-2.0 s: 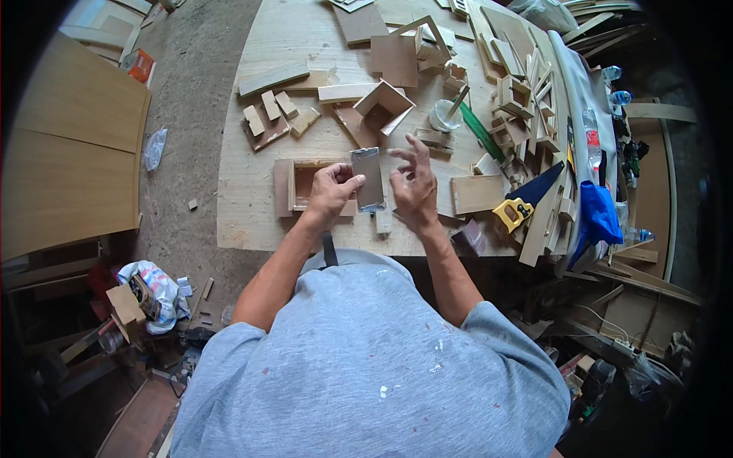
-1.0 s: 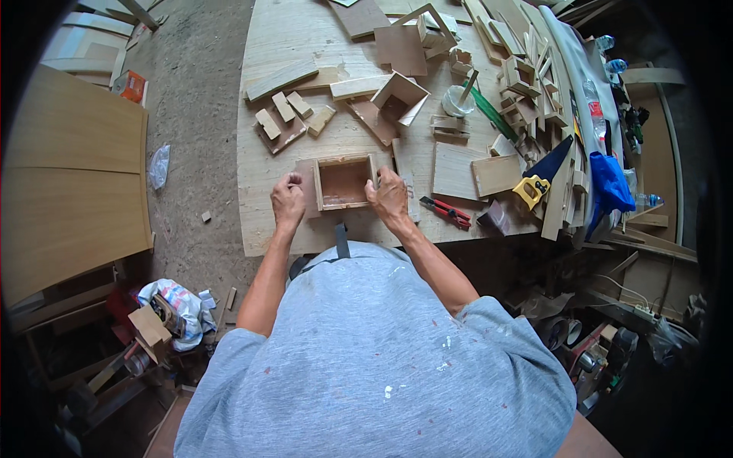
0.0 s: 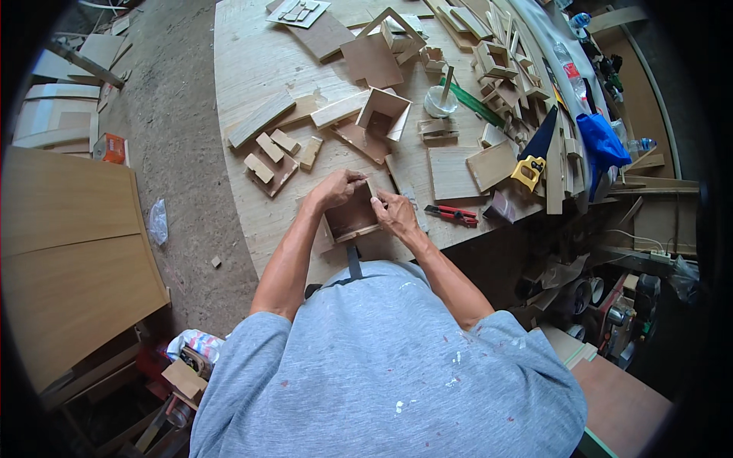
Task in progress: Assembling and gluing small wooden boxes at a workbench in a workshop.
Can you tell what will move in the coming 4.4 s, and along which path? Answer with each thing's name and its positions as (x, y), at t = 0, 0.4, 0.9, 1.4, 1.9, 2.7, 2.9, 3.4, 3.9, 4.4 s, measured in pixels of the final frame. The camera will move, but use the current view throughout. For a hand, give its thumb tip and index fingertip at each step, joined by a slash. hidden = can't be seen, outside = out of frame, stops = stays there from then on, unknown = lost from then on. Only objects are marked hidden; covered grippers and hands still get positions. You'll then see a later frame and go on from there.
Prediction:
left hand: (363, 183)/(365, 177) (364, 183)/(365, 175) (366, 231)/(362, 212) (368, 229)/(367, 222) (316, 208)/(305, 203) (321, 212)/(314, 203) stops
right hand: (375, 199)/(378, 199) (372, 198)/(376, 193) (385, 202)/(379, 194) (379, 209)/(376, 201) (375, 196)/(374, 188) stops

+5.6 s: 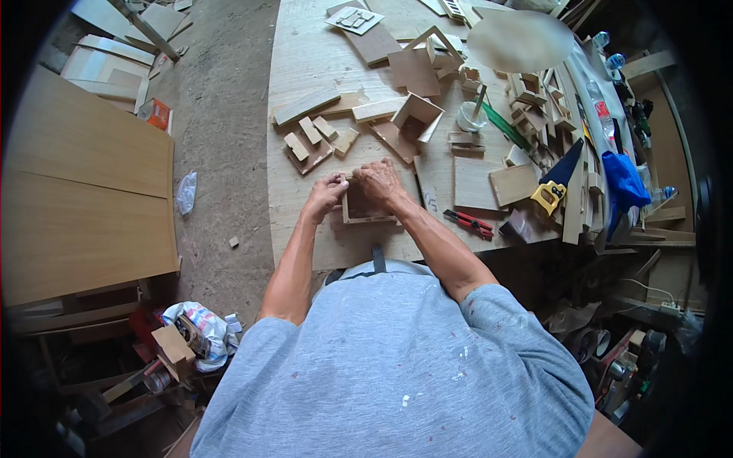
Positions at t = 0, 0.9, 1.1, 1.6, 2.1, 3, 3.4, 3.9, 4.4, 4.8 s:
right hand: (364, 183)/(358, 175) (374, 177)/(372, 155) (406, 176)/(413, 164) (390, 183)/(397, 179) (389, 176)/(390, 177) (386, 174)/(386, 177) (395, 180)/(400, 170) (396, 181)/(401, 177) (397, 183)/(402, 176) (392, 185)/(391, 157)

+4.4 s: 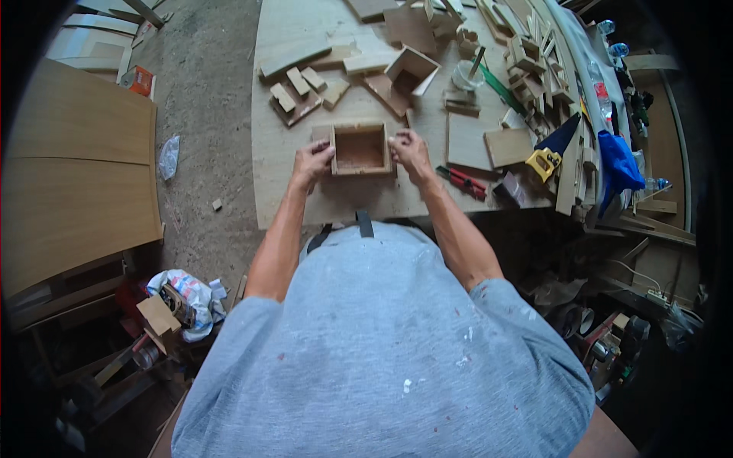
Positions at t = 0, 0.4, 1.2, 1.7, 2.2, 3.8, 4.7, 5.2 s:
small open wooden box: (361, 149) (360, 146) (360, 141) (356, 140) (350, 142) (510, 164) (557, 187) (581, 153)
small wooden side panel with glued ends: (387, 148) (387, 144) (387, 139) (381, 130) (374, 129) (525, 144) (569, 173) (590, 141)
thin brown plywood base board: (355, 153) (355, 153) (355, 153) (352, 148) (361, 150) (544, 187) (589, 197) (602, 159)
left hand: (334, 145)/(330, 139) (332, 148)/(326, 124) (304, 162)/(303, 156) (316, 173)/(315, 169) (312, 163)/(312, 163) (464, 221)/(456, 216) unknown
right hand: (389, 136)/(395, 130) (384, 138)/(383, 111) (409, 157)/(417, 142) (407, 150)/(417, 130) (398, 158)/(398, 135) (498, 219)/(508, 191) (549, 231)/(554, 214) (578, 194)/(580, 178)

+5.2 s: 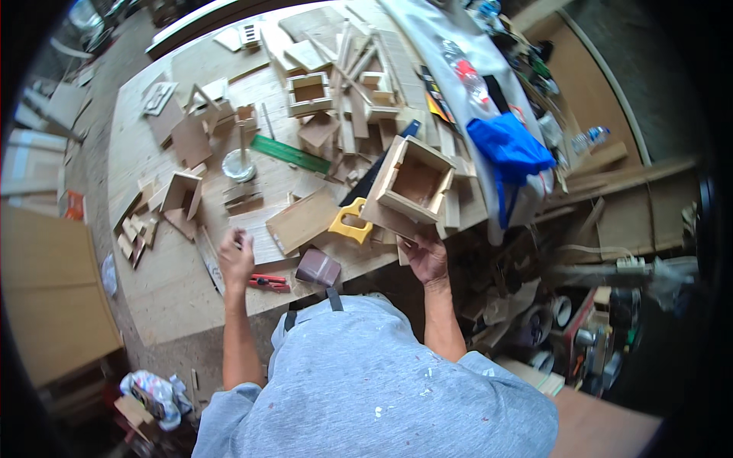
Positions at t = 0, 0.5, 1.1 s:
small open wooden box: (416, 180) (390, 127) (414, 69)
small wooden side panel with glued ends: (429, 155) (391, 103) (416, 56)
thin brown plywood base board: (404, 192) (387, 138) (412, 79)
left hand: (249, 238)/(246, 238) (273, 355)/(274, 363) (296, 362)/(299, 370)
right hand: (420, 238)/(422, 213) (415, 168)/(408, 149) (430, 93)/(429, 82)

